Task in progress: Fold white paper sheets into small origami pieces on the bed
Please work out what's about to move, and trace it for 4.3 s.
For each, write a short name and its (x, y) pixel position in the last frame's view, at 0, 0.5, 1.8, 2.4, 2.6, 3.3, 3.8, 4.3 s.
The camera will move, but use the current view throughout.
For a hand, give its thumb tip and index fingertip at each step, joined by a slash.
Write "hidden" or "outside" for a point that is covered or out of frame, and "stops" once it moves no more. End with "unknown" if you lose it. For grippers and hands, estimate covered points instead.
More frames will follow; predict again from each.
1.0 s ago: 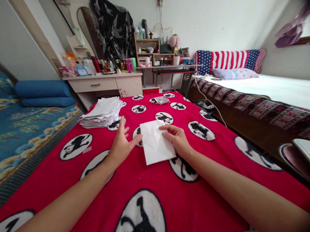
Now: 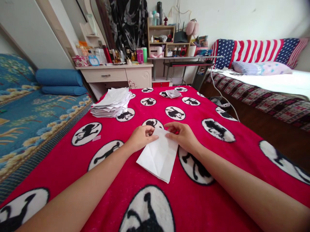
white folded paper sheet: (160, 155) (159, 161) (161, 138) (156, 132) (155, 131) (156, 134) (157, 134) (157, 132)
left hand: (158, 137)/(158, 134) (153, 145)/(156, 142) (155, 138)/(151, 124) (150, 132)/(144, 127) (151, 134)/(146, 128) (153, 136)/(153, 137) (154, 141)/(156, 137) (159, 147)/(157, 143)
right hand: (166, 134)/(164, 127) (170, 141)/(162, 141) (169, 136)/(167, 127) (170, 145)/(156, 140) (166, 143)/(158, 142) (163, 139)/(165, 134) (163, 146)/(160, 140) (166, 140)/(163, 141)

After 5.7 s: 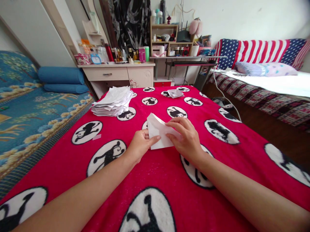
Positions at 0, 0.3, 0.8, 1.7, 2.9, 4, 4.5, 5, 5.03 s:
white folded paper sheet: (160, 132) (158, 130) (156, 130) (168, 128) (162, 147) (164, 141) (160, 128) (168, 131) (168, 131)
left hand: (164, 137)/(161, 135) (164, 136)/(161, 135) (161, 131)/(161, 133) (160, 134)/(165, 139) (153, 139)/(153, 137) (156, 150)/(158, 143) (161, 136)/(159, 130) (169, 148)/(163, 148) (168, 148)/(163, 148)
right hand: (170, 133)/(166, 126) (166, 137)/(160, 133) (166, 137)/(162, 136) (171, 134)/(173, 137) (171, 140)/(168, 141) (175, 141)/(171, 143) (177, 132)/(170, 128) (174, 127)/(176, 136) (174, 127)/(176, 136)

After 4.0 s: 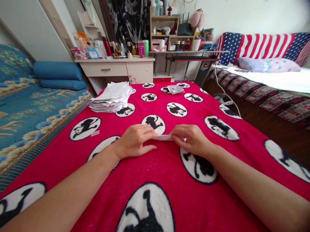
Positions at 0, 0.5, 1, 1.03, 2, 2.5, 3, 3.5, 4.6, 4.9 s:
white folded paper sheet: (163, 137) (159, 124) (167, 127) (167, 127) (165, 130) (165, 136) (164, 133) (163, 135) (170, 135) (165, 133)
left hand: (155, 147)/(157, 139) (160, 132)/(158, 127) (168, 144)/(162, 144) (168, 144)/(162, 144) (172, 142)/(167, 140) (169, 139)/(168, 139) (157, 134)/(156, 137) (159, 137)/(161, 127) (155, 144)/(169, 141) (158, 139)/(163, 140)
right hand: (174, 138)/(170, 140) (177, 128)/(170, 124) (174, 123)/(176, 132) (174, 123)/(176, 132) (168, 127)/(170, 140) (169, 127)/(169, 138) (167, 133)/(174, 136) (165, 136)/(167, 134) (171, 136)/(167, 129) (167, 130)/(167, 125)

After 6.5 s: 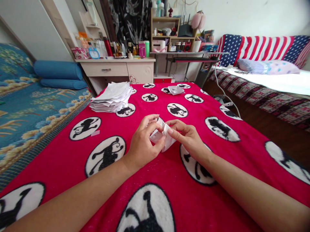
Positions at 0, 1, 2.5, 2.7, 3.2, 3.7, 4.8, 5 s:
white folded paper sheet: (164, 135) (166, 138) (162, 141) (162, 143) (162, 135) (163, 135) (168, 131) (170, 130)
left hand: (164, 137)/(164, 132) (166, 137)/(168, 137) (166, 159)/(162, 155) (165, 159)/(161, 156) (163, 133)/(158, 141) (163, 138)/(162, 139) (157, 126)/(156, 125) (158, 128)/(157, 123)
right hand: (168, 131)/(168, 138) (167, 133)/(173, 139) (169, 140)/(170, 144) (170, 141)/(168, 145) (166, 140)/(168, 142) (168, 133)/(170, 128) (168, 134)/(168, 130) (170, 131)/(168, 127)

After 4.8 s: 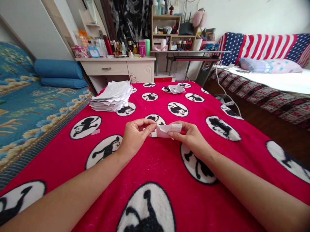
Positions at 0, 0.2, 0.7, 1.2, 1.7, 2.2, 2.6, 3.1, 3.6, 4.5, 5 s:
white folded paper sheet: (168, 130) (171, 130) (169, 133) (169, 136) (170, 136) (166, 119) (167, 121) (164, 122) (161, 125) (164, 139) (165, 141)
left hand: (158, 125)/(156, 124) (158, 127)/(157, 122) (158, 126)/(158, 124) (157, 129)/(160, 128) (156, 128)/(158, 128) (153, 124)/(151, 124) (156, 121)/(157, 127) (161, 127)/(163, 127) (157, 123)/(163, 128) (160, 135)/(161, 140) (162, 135)/(163, 140)
right hand: (168, 133)/(168, 129) (170, 130)/(168, 126) (168, 135)/(168, 131) (170, 131)/(170, 131) (171, 129)/(172, 130) (172, 126)/(174, 114) (180, 123)/(179, 123) (175, 129)/(171, 134) (170, 137)/(157, 128) (169, 135)/(164, 131) (167, 132)/(165, 132)

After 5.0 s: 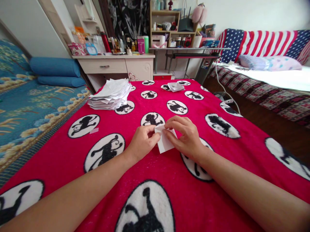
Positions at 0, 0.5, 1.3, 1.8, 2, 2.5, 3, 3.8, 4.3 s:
white folded paper sheet: (164, 139) (164, 142) (162, 129) (164, 132) (162, 138) (163, 140) (164, 141) (164, 143) (163, 143)
left hand: (161, 133)/(162, 138) (160, 130)/(159, 139) (158, 130)/(162, 133) (161, 127)/(155, 122) (162, 130)/(155, 124) (162, 132)/(160, 124) (161, 134)/(162, 127) (156, 140)/(160, 141) (154, 143)/(160, 147)
right hand: (166, 130)/(164, 130) (167, 130)/(163, 130) (167, 131)/(161, 129) (171, 121)/(167, 122) (164, 129)/(165, 127) (166, 129)/(165, 126) (167, 130)/(167, 128) (167, 148)/(164, 138) (174, 147)/(166, 150)

